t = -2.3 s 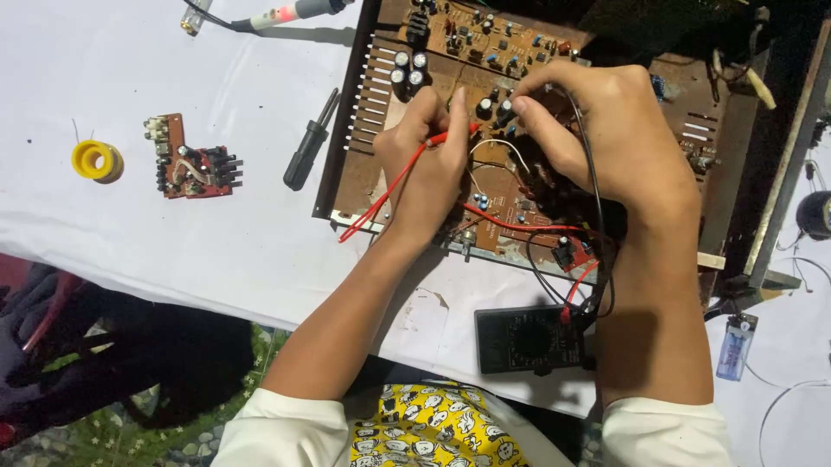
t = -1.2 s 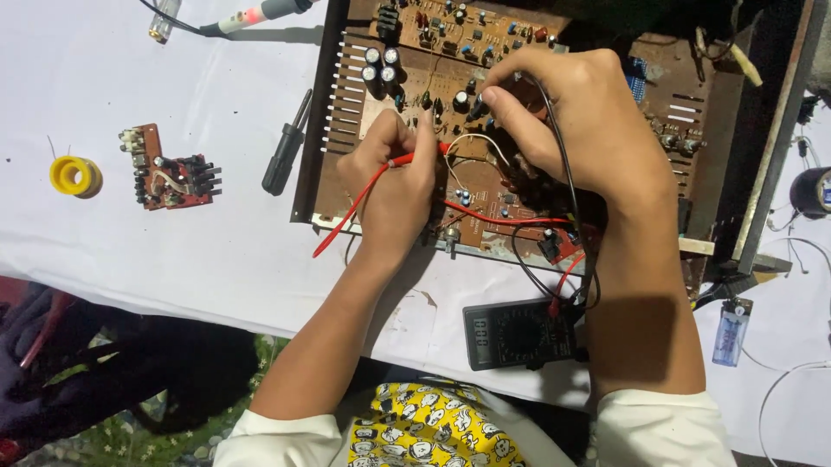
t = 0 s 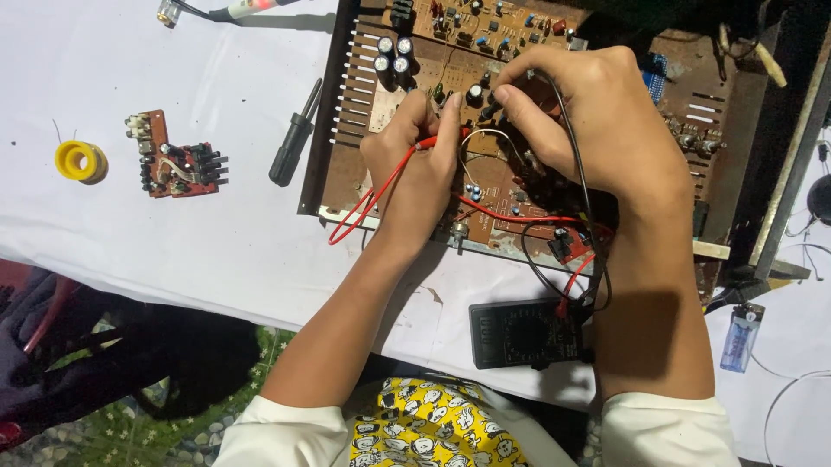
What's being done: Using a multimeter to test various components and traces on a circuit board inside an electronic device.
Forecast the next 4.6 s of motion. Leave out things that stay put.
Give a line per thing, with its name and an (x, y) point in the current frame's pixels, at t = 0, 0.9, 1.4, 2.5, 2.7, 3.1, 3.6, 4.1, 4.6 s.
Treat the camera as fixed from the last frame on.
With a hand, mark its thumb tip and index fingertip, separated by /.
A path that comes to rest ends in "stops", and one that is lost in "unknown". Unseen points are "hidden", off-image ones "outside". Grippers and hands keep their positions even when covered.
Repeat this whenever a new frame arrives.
red multimeter probe: (445, 137) (443, 137) (443, 137) (450, 120) stops
black multimeter probe: (501, 96) (499, 93) (500, 91) (514, 84) stops
left hand: (455, 98)/(427, 148) (449, 99)/(422, 147) (450, 99)/(422, 148) (461, 78)/(431, 129) stops
right hand: (502, 92)/(499, 93) (500, 87)/(498, 90) (500, 85)/(499, 87) (514, 79)/(512, 79) stops

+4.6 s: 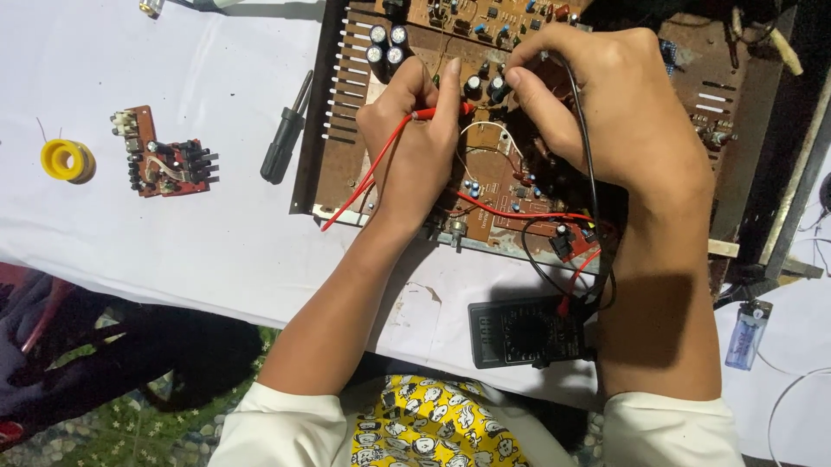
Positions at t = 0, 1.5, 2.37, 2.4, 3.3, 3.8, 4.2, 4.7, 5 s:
red multimeter probe: (444, 112) (458, 101) (457, 102) (457, 103) (461, 100) stops
black multimeter probe: (513, 77) (524, 73) (524, 74) (524, 73) (530, 72) stops
left hand: (454, 66)/(422, 120) (468, 56)/(436, 105) (467, 59)/(437, 108) (466, 58)/(438, 108) (471, 52)/(437, 106) (485, 51)/(454, 101) (483, 53)/(445, 104) stops
right hand: (513, 72)/(515, 72) (523, 66)/(526, 64) (527, 68)/(526, 66) (527, 68)/(526, 66) (533, 62)/(531, 61) (537, 58)/(533, 55) stops

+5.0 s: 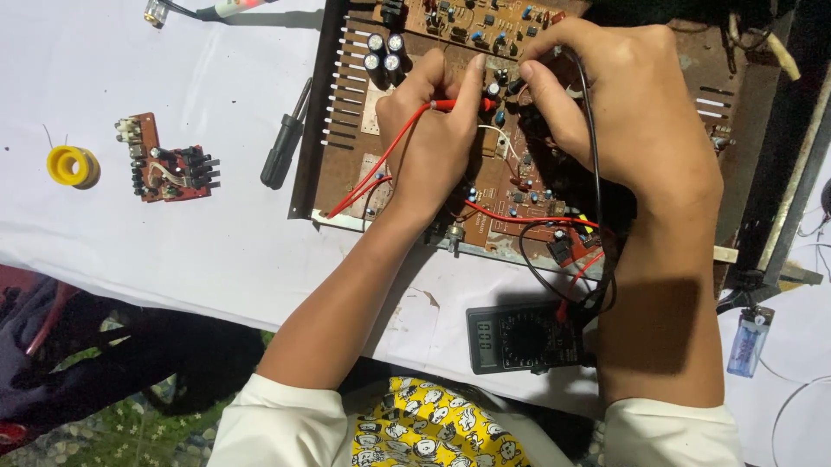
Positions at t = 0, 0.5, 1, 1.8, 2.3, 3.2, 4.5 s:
red multimeter probe: (461, 104) (450, 113) (446, 130) (441, 135) (441, 135) (436, 133) (443, 138)
black multimeter probe: (527, 75) (533, 74) (516, 99) (510, 100) (508, 99) (505, 94) (498, 92)
left hand: (477, 60)/(443, 109) (461, 68)/(432, 120) (458, 88)/(428, 136) (452, 94)/(421, 142) (453, 94)/(422, 143) (445, 89)/(419, 141) (447, 95)/(428, 145)
right hand: (528, 66)/(529, 61) (534, 63)/(531, 63) (518, 96)/(518, 90) (508, 96)/(508, 90) (508, 93)/(508, 91) (504, 85)/(506, 84) (500, 85)/(493, 85)

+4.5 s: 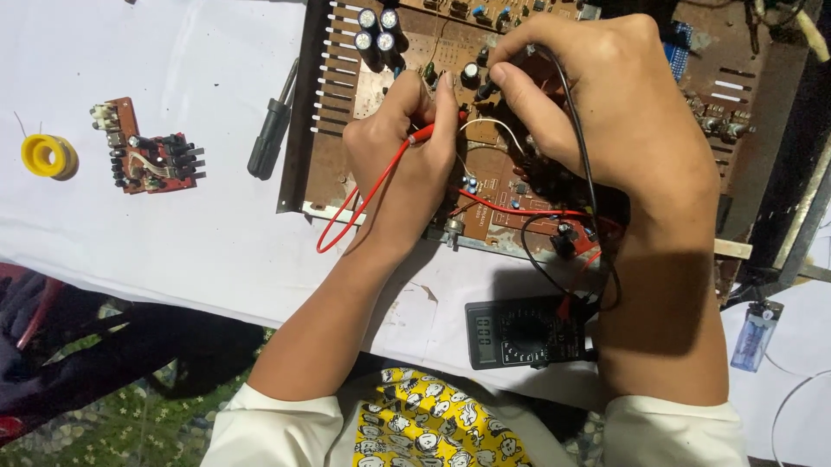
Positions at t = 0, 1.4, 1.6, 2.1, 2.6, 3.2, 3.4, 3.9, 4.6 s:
red multimeter probe: (439, 127) (441, 113) (441, 113) (442, 115) (419, 116) (400, 114) (405, 117) (408, 117) (388, 114)
black multimeter probe: (500, 75) (512, 72) (513, 72) (512, 70) (507, 68) (477, 79) (479, 80) (476, 79) (486, 72)
left hand: (444, 80)/(423, 135) (457, 63)/(430, 114) (455, 63)/(428, 117) (455, 67)/(427, 119) (423, 65)/(401, 123) (408, 63)/(384, 123) (412, 67)/(386, 126) (414, 70)/(389, 125) (390, 58)/(368, 127)
right hand: (502, 68)/(494, 68) (515, 65)/(515, 61) (517, 65)/(516, 62) (516, 61)/(513, 61) (508, 56)/(509, 60) (477, 70)/(478, 70) (479, 73)/(481, 72) (475, 73)/(479, 70) (486, 66)/(485, 64)

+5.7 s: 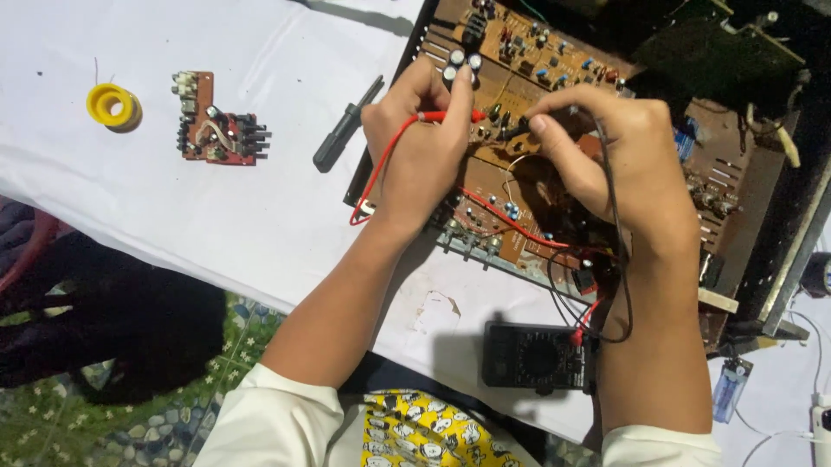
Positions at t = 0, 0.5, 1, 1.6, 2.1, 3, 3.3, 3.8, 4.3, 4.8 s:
red multimeter probe: (451, 117) (456, 117) (464, 122) (462, 124) (460, 125) (453, 123) (457, 125) (477, 136) stops
left hand: (461, 72)/(434, 122) (462, 76)/(438, 123) (472, 81)/(449, 129) (473, 85)/(447, 128) (468, 87)/(442, 130) (466, 86)/(443, 127) (471, 90)/(450, 130) (485, 110)/(471, 137) stops
right hand: (535, 118)/(532, 116) (529, 123)/(528, 123) (540, 123)/(538, 120) (544, 122)/(543, 116) (543, 124)/(541, 118) (540, 129)/(540, 125) (551, 120)/(550, 119) (552, 121)/(551, 117) (545, 121)/(546, 116) (535, 121)/(536, 121)

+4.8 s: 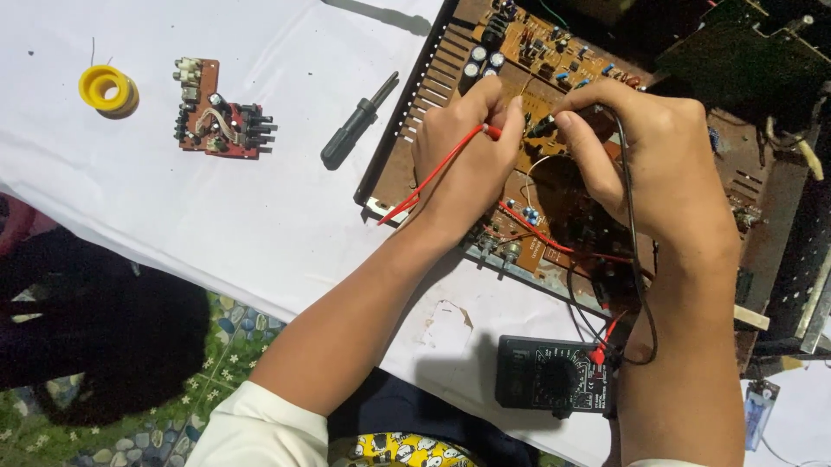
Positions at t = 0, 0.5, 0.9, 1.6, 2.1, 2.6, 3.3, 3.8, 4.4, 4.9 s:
red multimeter probe: (497, 134) (495, 132) (497, 133) (493, 128) (493, 125) (497, 123) (500, 120) (514, 118) (462, 90) (448, 94)
black multimeter probe: (562, 121) (566, 121) (572, 123) (577, 121) (587, 113) (578, 111) (572, 109) (579, 105) (604, 89) (575, 91)
left hand: (513, 103)/(489, 134) (513, 102)/(488, 134) (512, 102)/(490, 135) (510, 97)/(486, 131) (513, 88)/(487, 126) (523, 86)/(492, 126) (533, 87)/(491, 126) (548, 68)/(511, 129) (480, 35)/(448, 105) (465, 39)/(435, 102)
right hand: (563, 116)/(564, 116) (568, 119)/(569, 119) (572, 119)/(573, 119) (579, 118)/(579, 119) (593, 106)/(590, 103) (582, 105)/(579, 102) (576, 103)/(575, 98) (583, 99)/(582, 94) (610, 87)/(608, 78) (579, 88)/(570, 82)

